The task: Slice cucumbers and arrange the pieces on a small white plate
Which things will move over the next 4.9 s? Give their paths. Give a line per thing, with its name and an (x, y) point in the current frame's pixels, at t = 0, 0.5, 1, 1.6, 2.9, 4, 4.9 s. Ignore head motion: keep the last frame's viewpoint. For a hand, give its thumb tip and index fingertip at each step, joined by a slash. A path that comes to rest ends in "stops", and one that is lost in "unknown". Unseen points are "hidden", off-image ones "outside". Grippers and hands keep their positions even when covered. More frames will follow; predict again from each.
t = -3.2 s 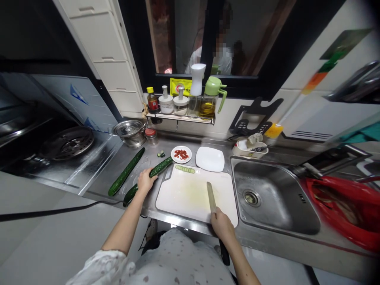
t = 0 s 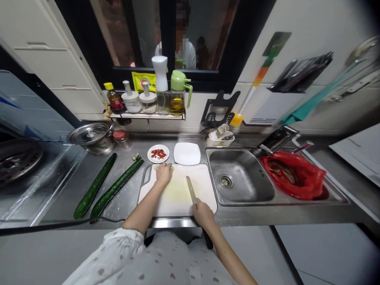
kitchen knife with a black handle: (194, 198) (194, 198) (194, 198) (193, 198) (182, 199) (179, 196) (179, 194)
round cucumber slice: hidden hidden (173, 165) (168, 184) stops
left hand: (171, 168)/(172, 164) (172, 168)/(173, 167) (172, 167)/(174, 166) (167, 183)/(165, 183) (163, 182)/(162, 180) stops
right hand: (197, 205)/(195, 205) (197, 205)/(195, 205) (197, 205)/(195, 205) (196, 204)/(195, 204) (186, 203)/(187, 203) (186, 202)/(182, 200) (187, 199)/(183, 197)

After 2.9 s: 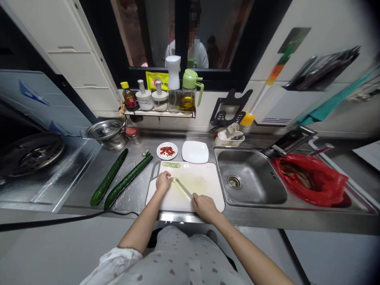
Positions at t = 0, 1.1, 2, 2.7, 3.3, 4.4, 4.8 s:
kitchen knife with a black handle: (190, 196) (187, 193) (187, 191) (195, 198) (203, 188) stops
left hand: (171, 178)/(170, 176) (172, 178)/(170, 177) (172, 178)/(169, 176) (171, 178)/(171, 176) (173, 177)/(173, 177) (171, 166)/(171, 162) (178, 166)/(178, 163)
right hand: (194, 199)/(194, 200) (194, 199)/(190, 196) (194, 196)/(191, 194) (201, 203)/(199, 203) (206, 192)/(206, 193) stops

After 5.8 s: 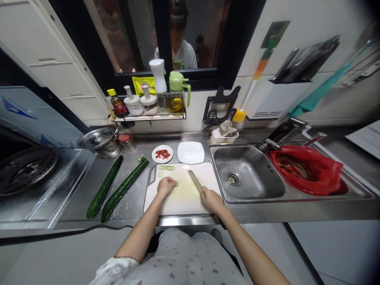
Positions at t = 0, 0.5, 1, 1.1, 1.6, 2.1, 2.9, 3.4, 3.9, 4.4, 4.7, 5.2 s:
kitchen knife with a black handle: (199, 188) (195, 196) (192, 199) (192, 199) (191, 197) (189, 196) (188, 195) (188, 194) (188, 192) (194, 197) (199, 193) (199, 189)
right hand: (203, 192)/(203, 192) (199, 199)/(199, 200) (197, 203)/(198, 204) (197, 202)/(197, 203) (198, 203)/(196, 202) (196, 202)/(194, 201) (195, 199)/(192, 198) (195, 199)/(192, 198) (196, 196)/(193, 195) (200, 203)/(198, 202) (201, 197)/(202, 196) (202, 193)/(203, 192)

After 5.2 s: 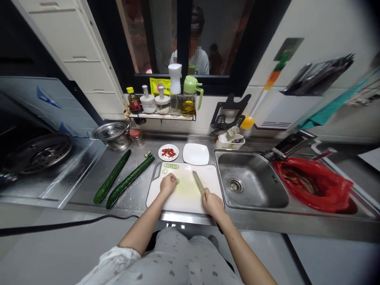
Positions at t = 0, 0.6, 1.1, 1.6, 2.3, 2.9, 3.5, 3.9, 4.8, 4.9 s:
kitchen knife with a black handle: (201, 190) (200, 189) (203, 192) (203, 195) (203, 195) (200, 196) (195, 200) (194, 200) (193, 196) (193, 196)
round cucumber slice: (177, 181) (164, 172) hidden hidden hidden (164, 171) stops
round cucumber slice: hidden hidden hidden hidden (176, 167) (177, 180) stops
left hand: (176, 180)/(174, 180) (163, 173)/(162, 172) (164, 171)/(163, 170) (174, 168)/(175, 165) (176, 166)/(176, 166) (174, 179)/(175, 178) stops
right hand: (204, 194)/(205, 194) (204, 194)/(203, 194) (205, 200)/(203, 192) (207, 202)/(209, 190) (207, 201)/(209, 204) (204, 202)/(206, 205) (199, 205)/(202, 207) (198, 205)/(201, 207) (197, 201)/(198, 201) (197, 201)/(199, 201)

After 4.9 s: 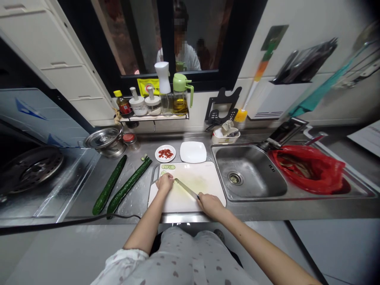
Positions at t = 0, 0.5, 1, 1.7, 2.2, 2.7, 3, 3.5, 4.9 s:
kitchen knife with a black handle: (194, 195) (194, 194) (195, 191) (202, 196) (201, 189) stops
round cucumber slice: (176, 180) (176, 181) (176, 181) (176, 181) (177, 180) (177, 181) (177, 181) (167, 177) hidden
left hand: (173, 180)/(172, 178) (173, 179)/(172, 178) (173, 180)/(172, 178) (172, 180)/(173, 178) (174, 180)/(173, 179) (175, 180)/(174, 180) (174, 180)/(175, 180) (166, 177)/(165, 178) (169, 169)/(169, 167)
right hand: (199, 199)/(200, 199) (199, 199)/(200, 198) (201, 195)/(201, 194) (207, 201)/(209, 201) (204, 193)/(206, 195) stops

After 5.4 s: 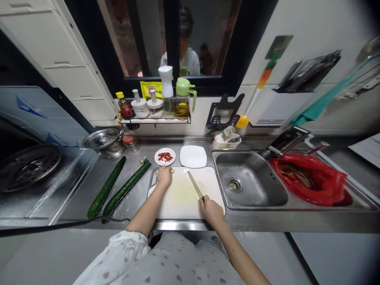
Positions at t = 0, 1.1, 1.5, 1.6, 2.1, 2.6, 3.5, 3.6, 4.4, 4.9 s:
kitchen knife with a black handle: (199, 194) (200, 194) (199, 198) (198, 202) (196, 209) (194, 208) (194, 207) (193, 206) (192, 206) (194, 209)
round cucumber slice: (172, 170) (177, 183) (176, 187) stops
left hand: (171, 171)/(172, 170) (173, 182)/(174, 179) (171, 187)/(173, 184) stops
right hand: (202, 199)/(204, 202) (202, 199)/(204, 201) (202, 202)/(206, 204) (202, 206)/(205, 207) (200, 214)/(204, 216) (199, 215)/(203, 216) (198, 213)/(200, 214) (197, 212)/(200, 213) (195, 211)/(198, 211) (199, 216)/(201, 216)

